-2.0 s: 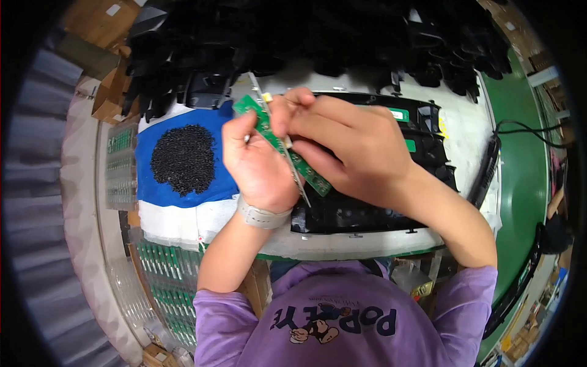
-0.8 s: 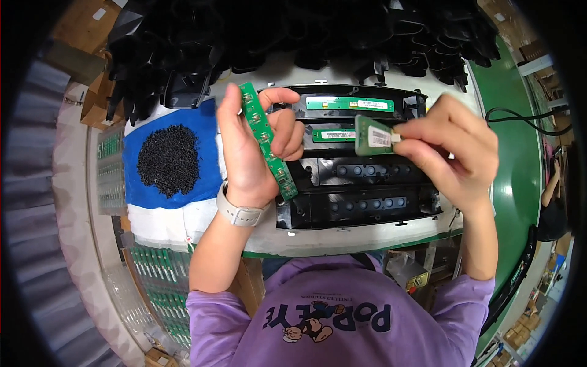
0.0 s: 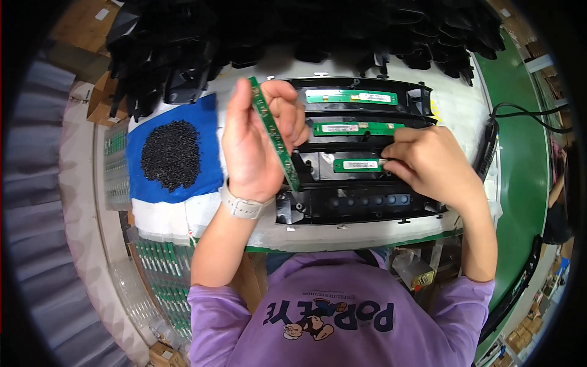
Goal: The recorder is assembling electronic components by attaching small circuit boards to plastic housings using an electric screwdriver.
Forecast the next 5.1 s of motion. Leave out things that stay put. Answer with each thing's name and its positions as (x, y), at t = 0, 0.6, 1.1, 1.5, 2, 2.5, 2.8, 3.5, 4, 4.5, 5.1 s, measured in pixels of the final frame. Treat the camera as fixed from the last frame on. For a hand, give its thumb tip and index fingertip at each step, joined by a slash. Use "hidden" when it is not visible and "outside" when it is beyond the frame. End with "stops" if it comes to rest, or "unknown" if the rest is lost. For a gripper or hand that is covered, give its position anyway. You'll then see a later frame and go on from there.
green circuit board: (274, 134) (300, 150) (363, 201) (368, 202) stops
black electric screwdriver: (486, 150) (486, 150) (486, 150) (486, 150) (486, 150) (481, 160) (506, 186) (558, 182) hidden hidden hidden
pinch of small black screws: hidden hidden hidden hidden hidden hidden hidden (166, 131) (326, 102) (359, 112) (352, 115)
left hand: (235, 79)/(291, 95) (274, 82)/(315, 88) (296, 93)/(326, 94) (305, 101)/(319, 100) (164, 142)/(167, 137) (168, 148)/(165, 150) (155, 144)/(156, 144) (161, 124)/(165, 126) (317, 83)/(327, 105) (345, 104)/(363, 113) (339, 107)/(356, 117)
right hand: (392, 165)/(394, 159) (324, 153)/(311, 144) (386, 201)/(387, 188) (386, 203)/(386, 196) (480, 156)/(486, 143) (482, 146)/(484, 147) (513, 180)/(505, 153) (565, 201)/(542, 112) unknown

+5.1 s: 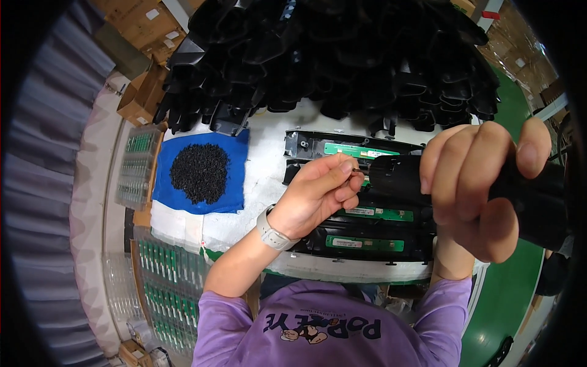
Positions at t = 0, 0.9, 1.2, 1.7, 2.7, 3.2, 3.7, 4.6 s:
black electric screwdriver: (477, 188) (473, 175) (472, 162) (449, 134) (418, 104) (462, 110) (468, 131) (413, 102)
pinch of small black screws: (356, 170) (345, 158) hidden hidden hidden hidden (357, 165) hidden
left hand: (347, 162)/(359, 171) (337, 155)/(346, 161) (346, 164)/(354, 163) (326, 167)/(349, 150) (327, 162)/(348, 156) (347, 151)/(354, 144) (350, 163)/(357, 160) (307, 127)/(317, 120)
right hand: (496, 222)/(522, 131) (481, 166)/(496, 103) (490, 147)/(495, 87) unknown

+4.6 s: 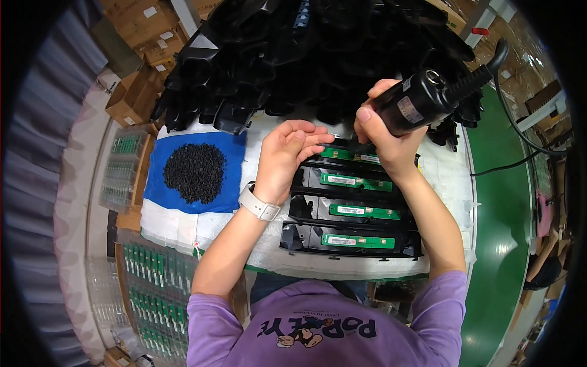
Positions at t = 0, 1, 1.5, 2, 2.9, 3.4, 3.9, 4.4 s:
black electric screwdriver: (406, 108) (377, 98) (444, 128) (442, 127) (364, 98) (344, 92) (431, 109) (450, 134)
pinch of small black screws: hidden hidden (343, 153) (346, 160) hidden hidden (323, 141) (348, 166)
left hand: (304, 130)/(314, 124) (319, 137)/(325, 136) (338, 150)/(340, 151) (341, 156)/(342, 160) (285, 121)/(297, 114) (287, 116)/(299, 128) (318, 131)/(322, 147) (346, 160)/(342, 165)
right hand: (359, 109)/(368, 94) (344, 98)/(353, 90) (458, 105)/(453, 83) (468, 105)/(456, 85) (326, 99)/(334, 82) (310, 94)/(318, 92) (447, 80)/(434, 63) (470, 110)/(459, 87)

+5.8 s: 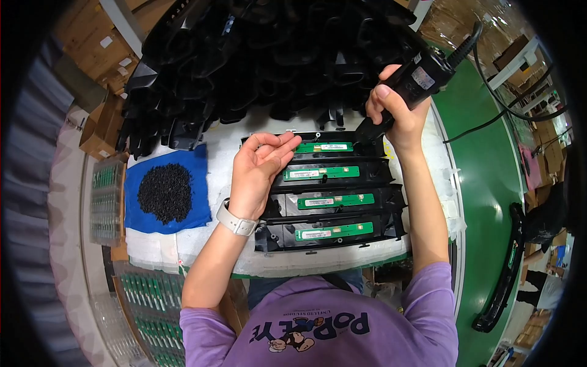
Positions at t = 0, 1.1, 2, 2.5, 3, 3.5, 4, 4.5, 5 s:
black electric screwdriver: (405, 95) (356, 78) (405, 108) (432, 103) (431, 110) (404, 106) (370, 110) (361, 121) (419, 112)
left hand: (282, 155)/(281, 139) (267, 151)/(271, 138) (288, 159)/(305, 156) (292, 160)/(292, 161) (298, 171)/(295, 163) (316, 181)/(318, 165) (314, 180)/(315, 173) (311, 177)/(313, 169) (163, 191)/(155, 187)
right hand: (378, 86)/(381, 76) (339, 91)/(349, 85) (373, 106)/(369, 87) (412, 90)/(403, 70) (408, 90)/(401, 78) (374, 107)/(367, 91) (335, 122)/(339, 108) (324, 146)/(330, 122) (405, 114)/(387, 84)

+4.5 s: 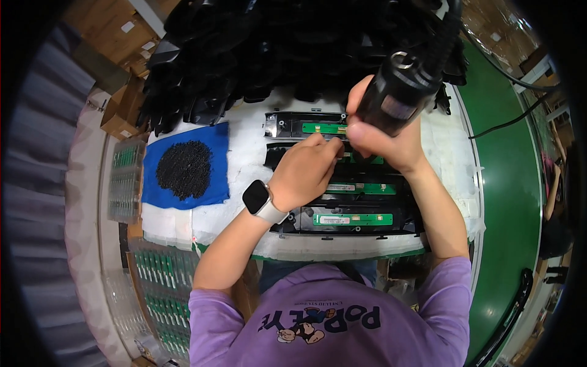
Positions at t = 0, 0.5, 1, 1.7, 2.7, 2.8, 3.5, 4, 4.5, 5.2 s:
black electric screwdriver: (387, 104) (446, 97) (435, 98) (453, 104) (442, 123) (442, 124) (402, 107) (388, 107) (388, 111) (374, 115)
left hand: (334, 160)/(337, 153) (183, 168)/(175, 163) (174, 160)/(172, 163) (308, 142)/(316, 149) (334, 170)/(338, 164) (334, 171)/(338, 164) (301, 152)/(303, 138) (302, 154)/(306, 145) (308, 160)/(310, 152) (309, 155)/(312, 152)
right hand: (349, 126)/(356, 103) (432, 96)/(414, 66) (401, 101)/(392, 79) (461, 95)/(429, 55) (476, 123)/(439, 72) (469, 124)/(435, 75) (367, 116)/(366, 86) (347, 119)/(351, 93) (347, 123)/(352, 94) (324, 136)/(333, 114)

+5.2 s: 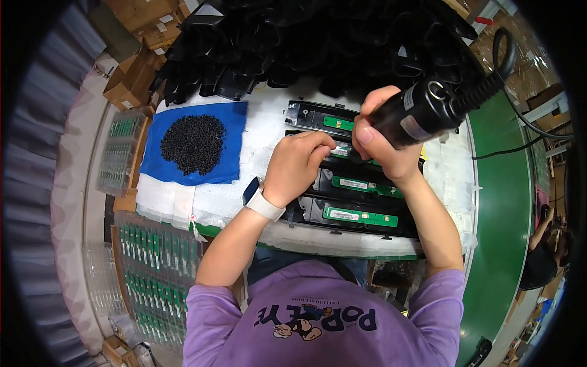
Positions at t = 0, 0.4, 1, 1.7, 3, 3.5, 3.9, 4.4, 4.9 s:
black electric screwdriver: (406, 117) (399, 121) (447, 120) (387, 90) (462, 149) (460, 158) (481, 137) (466, 134) (452, 130)
left hand: (327, 147)/(330, 145) (326, 150)/(328, 146) (336, 154)/(341, 146) (201, 135)/(191, 133) (326, 183)/(328, 178) (336, 189)/(335, 182) (321, 160)/(324, 155) (325, 143)/(324, 142) (329, 154)/(330, 149)
right hand: (357, 128)/(368, 110) (346, 133)/(360, 113) (479, 100)/(463, 77) (346, 95)/(347, 79) (501, 153)/(477, 107) (459, 160)/(441, 119) (470, 131)/(463, 108) (439, 128)/(441, 116) (414, 129)/(419, 125)

